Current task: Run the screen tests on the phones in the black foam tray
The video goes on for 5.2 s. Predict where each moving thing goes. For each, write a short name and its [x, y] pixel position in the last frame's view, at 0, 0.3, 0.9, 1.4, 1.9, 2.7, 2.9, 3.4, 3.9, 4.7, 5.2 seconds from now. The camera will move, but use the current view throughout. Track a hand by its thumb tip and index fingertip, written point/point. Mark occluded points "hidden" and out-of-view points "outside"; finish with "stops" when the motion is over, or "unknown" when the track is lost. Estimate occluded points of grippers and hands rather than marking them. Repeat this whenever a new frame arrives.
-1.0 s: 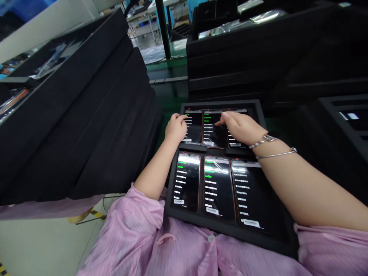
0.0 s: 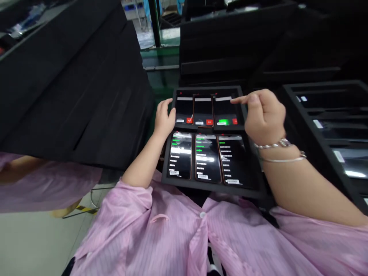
left hand: [172, 111]/[172, 101] [176, 162]/[172, 144] [182, 167]/[176, 147] [181, 166]/[174, 145] [178, 165]/[159, 140] [184, 175]/[165, 144] [183, 175]/[164, 144] [182, 173]/[165, 144] [180, 168]/[166, 142] stops
right hand: [251, 100]/[240, 105] [228, 171]/[225, 165] [243, 164]/[240, 153] [246, 151]/[244, 140] [186, 121]/[201, 102] [230, 89]/[237, 91] [202, 87]/[213, 84] [156, 135]/[172, 142] [260, 132]/[257, 116] [245, 158]/[243, 157] [194, 150]/[199, 150]

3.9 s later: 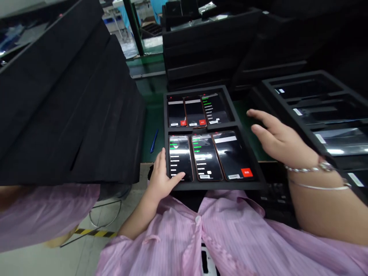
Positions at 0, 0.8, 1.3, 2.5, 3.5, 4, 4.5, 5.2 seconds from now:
left hand: [182, 172]/[164, 147] [181, 170]/[163, 148] [179, 170]/[163, 148] [172, 168]/[161, 151] [168, 182]/[163, 160] [168, 178]/[164, 160] [168, 165]/[164, 149] [183, 83]/[179, 88]
right hand: [252, 126]/[246, 112] [243, 153]/[240, 152] [194, 151]/[197, 151] [149, 97]/[157, 107] [161, 106]/[168, 95] [232, 120]/[229, 112] unknown

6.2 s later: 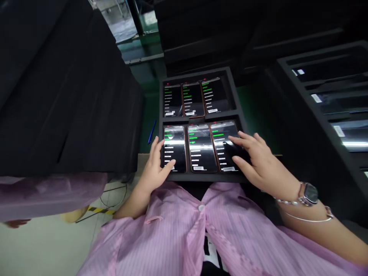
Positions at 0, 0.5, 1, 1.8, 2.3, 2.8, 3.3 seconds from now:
black foam tray holding six phones: [197, 120] [197, 120] [197, 120] [197, 120] [200, 113] [198, 124] [198, 124]
left hand: [173, 160]/[165, 140] [171, 162]/[166, 149] [172, 162]/[169, 149] [167, 160]/[159, 141] [147, 155]/[157, 139] [169, 166]/[162, 145] [196, 183]/[193, 161]
right hand: [234, 157]/[231, 138] [204, 178]/[200, 159] [200, 174]/[200, 155] [234, 149]/[240, 128] [308, 134]/[272, 124] unknown

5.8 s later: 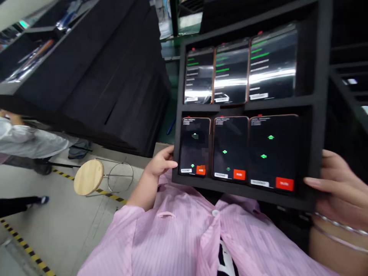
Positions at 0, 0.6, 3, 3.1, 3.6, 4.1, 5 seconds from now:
black foam tray holding six phones: [231, 109] [229, 107] [230, 98] [230, 100] [228, 108] [224, 104] [224, 104]
left hand: [179, 165]/[185, 150] [169, 146]/[179, 140] [171, 126]/[188, 124] [176, 127]/[190, 123] [183, 138]/[187, 127] [201, 110]/[195, 93] [203, 98]/[195, 90]

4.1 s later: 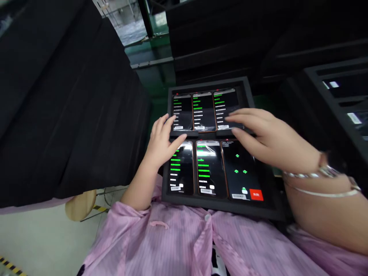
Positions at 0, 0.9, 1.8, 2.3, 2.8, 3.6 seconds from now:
black foam tray holding six phones: [207, 136] [207, 136] [207, 136] [209, 128] [215, 139] [209, 138]
left hand: [183, 136]/[175, 116] [186, 116]/[176, 106] [160, 145]/[148, 121] [163, 170]/[171, 156] [168, 201]/[169, 172] [179, 138]/[174, 126]
right hand: [235, 130]/[226, 119] [213, 115]/[204, 109] [250, 104]/[255, 92] [288, 150]/[263, 140] [299, 192]/[301, 161] [241, 138]/[233, 125]

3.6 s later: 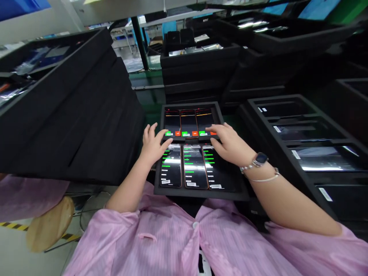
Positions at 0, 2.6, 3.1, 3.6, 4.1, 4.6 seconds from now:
left hand: [169, 142]/[165, 133] [154, 157]/[159, 149] [160, 182]/[155, 153] [156, 196]/[143, 158] [158, 206]/[147, 157] [144, 175]/[146, 146]
right hand: [213, 140]/[208, 131] [244, 158]/[236, 149] [260, 191]/[258, 156] [245, 180]/[241, 161] [243, 178]/[234, 162] [257, 171]/[248, 165]

